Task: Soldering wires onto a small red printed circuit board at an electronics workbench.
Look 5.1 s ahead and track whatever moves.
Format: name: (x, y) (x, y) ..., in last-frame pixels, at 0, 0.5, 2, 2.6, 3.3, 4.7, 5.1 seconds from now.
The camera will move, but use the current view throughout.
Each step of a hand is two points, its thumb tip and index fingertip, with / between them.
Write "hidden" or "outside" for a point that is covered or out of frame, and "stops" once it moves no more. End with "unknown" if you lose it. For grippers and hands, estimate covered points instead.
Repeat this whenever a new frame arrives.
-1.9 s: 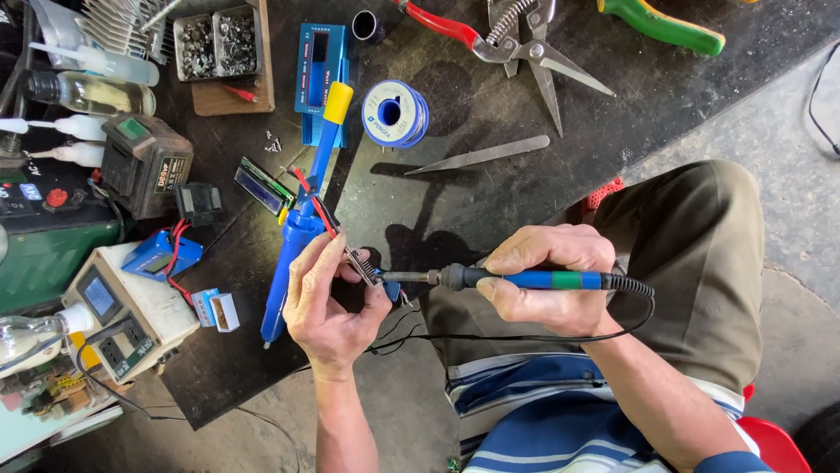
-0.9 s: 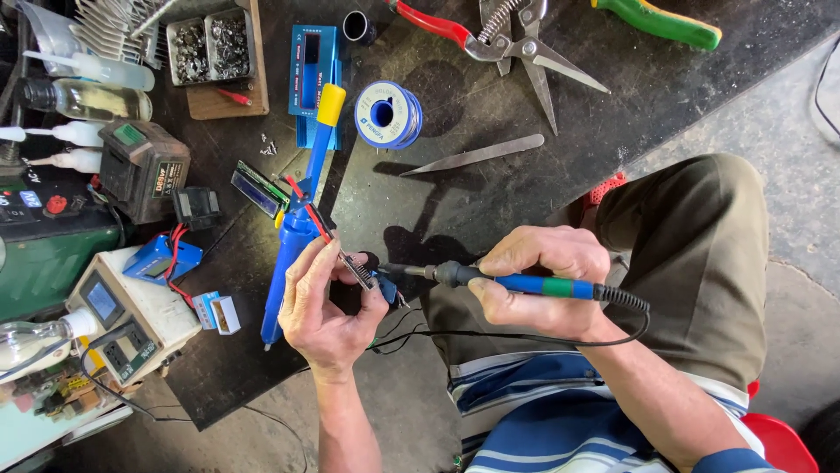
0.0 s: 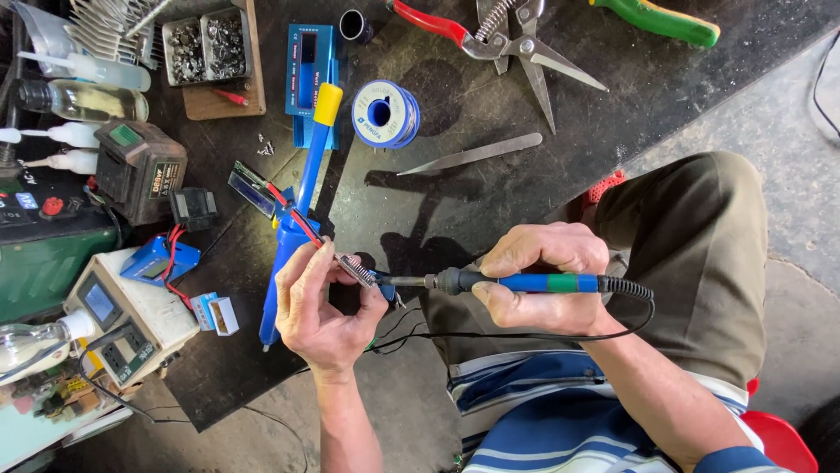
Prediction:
small red circuit board with wires and blue end plates: (354, 271) (350, 272) (346, 268) (345, 270) (355, 286) stops
left hand: (360, 272)/(331, 248) (349, 273)/(327, 250) (370, 276)/(316, 254) (371, 277)/(314, 258) (386, 294)/(335, 263) (396, 304)/(350, 260) (398, 305)/(350, 260)
right hand: (478, 285)/(491, 275) (483, 284)/(494, 276) (472, 295)/(487, 286) (473, 286)/(486, 282) (507, 282)/(515, 270) (491, 285)/(495, 273) (485, 289)/(490, 276)

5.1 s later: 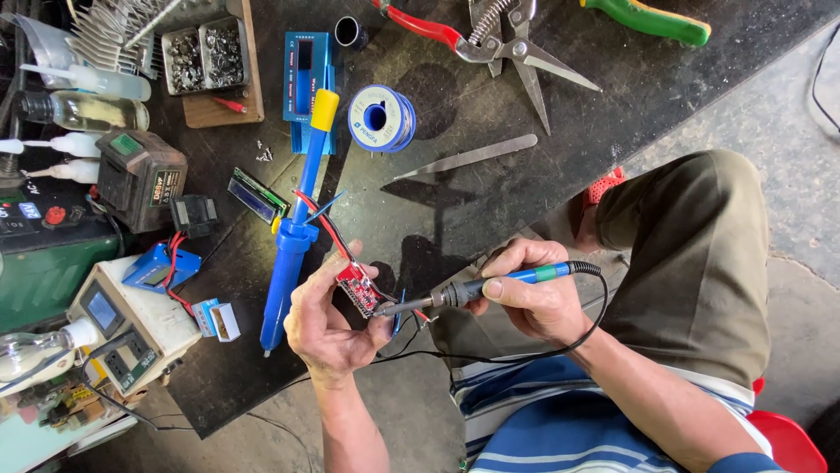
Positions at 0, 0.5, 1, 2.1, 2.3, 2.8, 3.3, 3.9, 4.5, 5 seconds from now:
blue soldering iron with green band and black cord: (488, 285) (538, 256) (522, 289) (502, 293) (506, 286) (494, 278) (491, 281) (489, 281) (544, 252) (520, 300)
left hand: (396, 308)/(348, 264) (381, 294)/(332, 259) (379, 287)/(327, 261) (374, 281)/(328, 261) (374, 282)/(328, 261) (390, 291)/(334, 261) (391, 295)/(337, 260) (394, 295)/(342, 259) (382, 284)/(332, 257) (366, 280)/(335, 261)
right hand: (484, 290)/(489, 277) (540, 258)/(541, 249) (498, 301)/(509, 281) (481, 303)/(494, 284) (485, 291)/(497, 273) (484, 280)/(491, 267) (483, 283)/(489, 268) (483, 286)/(486, 270) (547, 257)/(546, 245) (497, 312)/(513, 292)

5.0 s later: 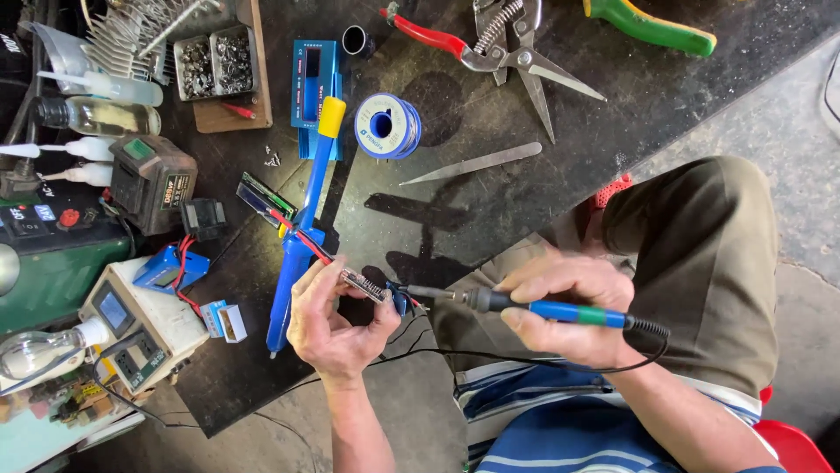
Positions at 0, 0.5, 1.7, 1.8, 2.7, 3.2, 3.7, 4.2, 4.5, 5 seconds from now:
blue soldering iron with green band and black cord: (522, 306) (506, 326) (506, 323) (505, 323) (535, 279) (516, 304) (514, 304) (519, 305) (515, 313) (548, 307)
right hand: (500, 317)/(516, 299) (480, 333)/(491, 322) (481, 331)/(494, 316) (481, 331)/(494, 316) (524, 284)/(541, 274) (498, 316)/(511, 295) (493, 312)/(505, 291) (505, 311)/(517, 293) (495, 317)/(505, 302) (528, 316)/(547, 293)

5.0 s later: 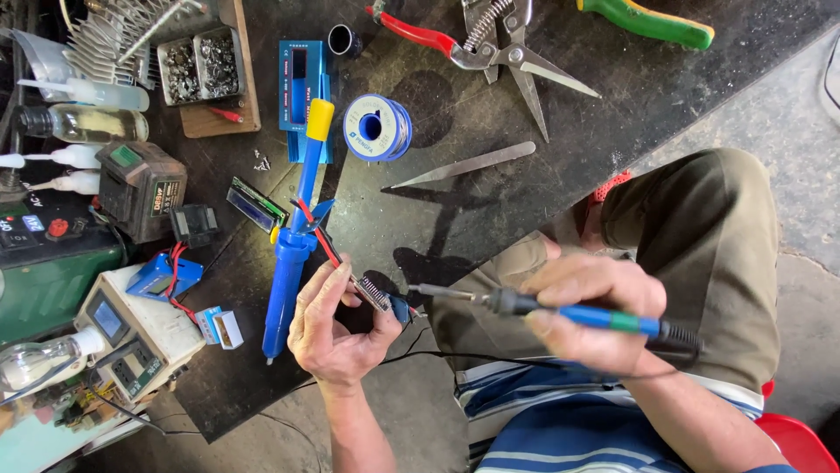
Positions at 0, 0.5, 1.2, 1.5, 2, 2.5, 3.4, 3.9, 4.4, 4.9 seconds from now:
blue soldering iron with green band and black cord: (545, 310) (522, 309) (528, 294) (539, 275) (515, 310) (513, 289) (529, 289) (534, 289) (512, 314) (522, 301)
left hand: (366, 292)/(345, 270) (369, 292)/(348, 268) (369, 291)/(349, 272) (371, 295)/(348, 272) (372, 294)/(348, 269) (378, 298)/(354, 277) (376, 303)/(345, 277) (381, 306)/(346, 276) (373, 302)/(351, 273) (369, 299)/(348, 275)
right hand: (524, 320)/(543, 297) (506, 320)/(519, 300) (513, 295)/(526, 287) (526, 277)/(543, 266) (500, 317)/(511, 299) (501, 294)/(509, 279) (512, 292)/(534, 279) (519, 291)/(541, 279) (496, 318)/(512, 304) (502, 300)/(524, 290)

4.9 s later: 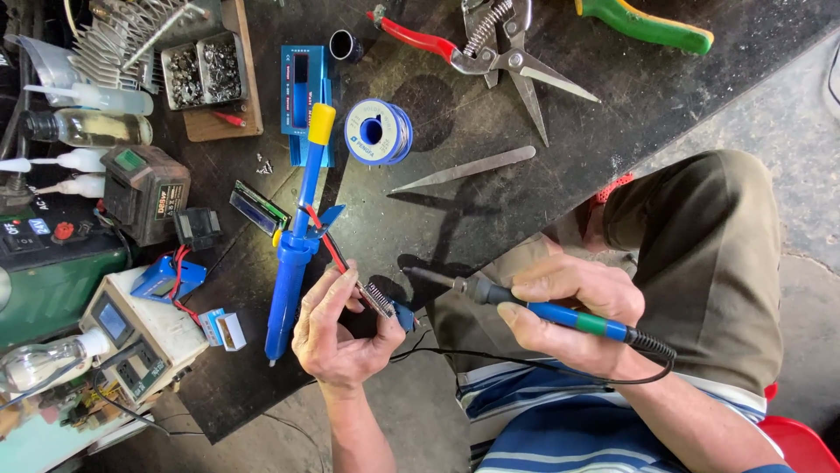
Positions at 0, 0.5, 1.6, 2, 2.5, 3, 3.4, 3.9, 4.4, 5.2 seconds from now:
small red circuit board with wires and blue end plates: (375, 298) (378, 299) (380, 299) (379, 300) (381, 299) (382, 299) (381, 297) (382, 298) (381, 298) (340, 316)
blue soldering iron with green band and black cord: (522, 305) (515, 310) (509, 316) (507, 308) (507, 323) (504, 316) (508, 319) (501, 322) (505, 313) (527, 288)
left hand: (371, 302)/(349, 278) (377, 305)/(354, 276) (381, 309)/(359, 275) (373, 306)/(357, 279) (385, 309)/(357, 276) (380, 307)/(360, 278) (383, 307)/(358, 276) (377, 306)/(360, 274) (387, 309)/(357, 278) (368, 330)/(329, 287)
right hand: (502, 304)/(524, 294) (500, 315)/(518, 299) (493, 321)/(512, 303) (484, 307)/(509, 302) (489, 330)/(512, 312) (481, 315)/(508, 306) (490, 328)/(516, 310) (486, 330)/(511, 314) (484, 310)/(513, 306) (518, 294)/(536, 280)

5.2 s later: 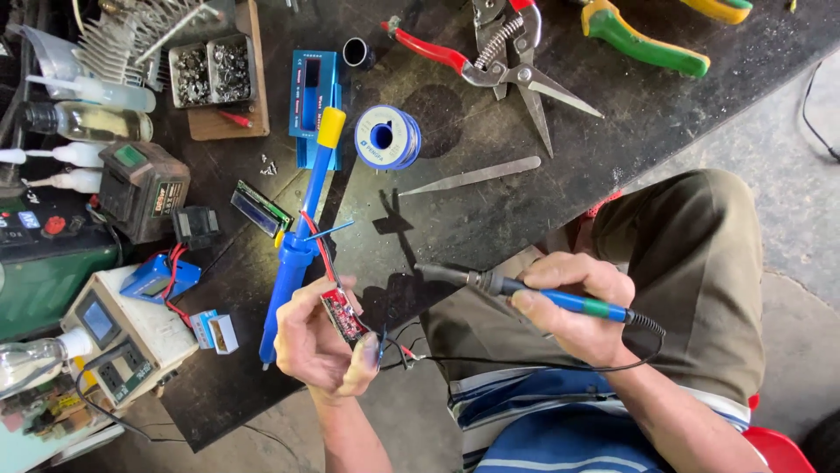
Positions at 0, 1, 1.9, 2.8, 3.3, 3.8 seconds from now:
small red circuit board with wires and blue end plates: (344, 315) (427, 430) (435, 401) (466, 205) (420, 237) (373, 269)
blue soldering iron with green band and black cord: (528, 293) (604, 413) (578, 437) (652, 414) (174, 330) (40, 90)
left hand: (371, 331)/(332, 287) (431, 439)/(449, 405) (395, 432)/(453, 391) (443, 228)/(470, 200) (360, 295)/(361, 288) (247, 437)/(231, 423)
right hand: (518, 298)/(536, 285) (593, 429)/(606, 407) (558, 440)/(572, 437) (644, 441)/(651, 418) (112, 317)/(108, 306) (52, 116)/(55, 81)

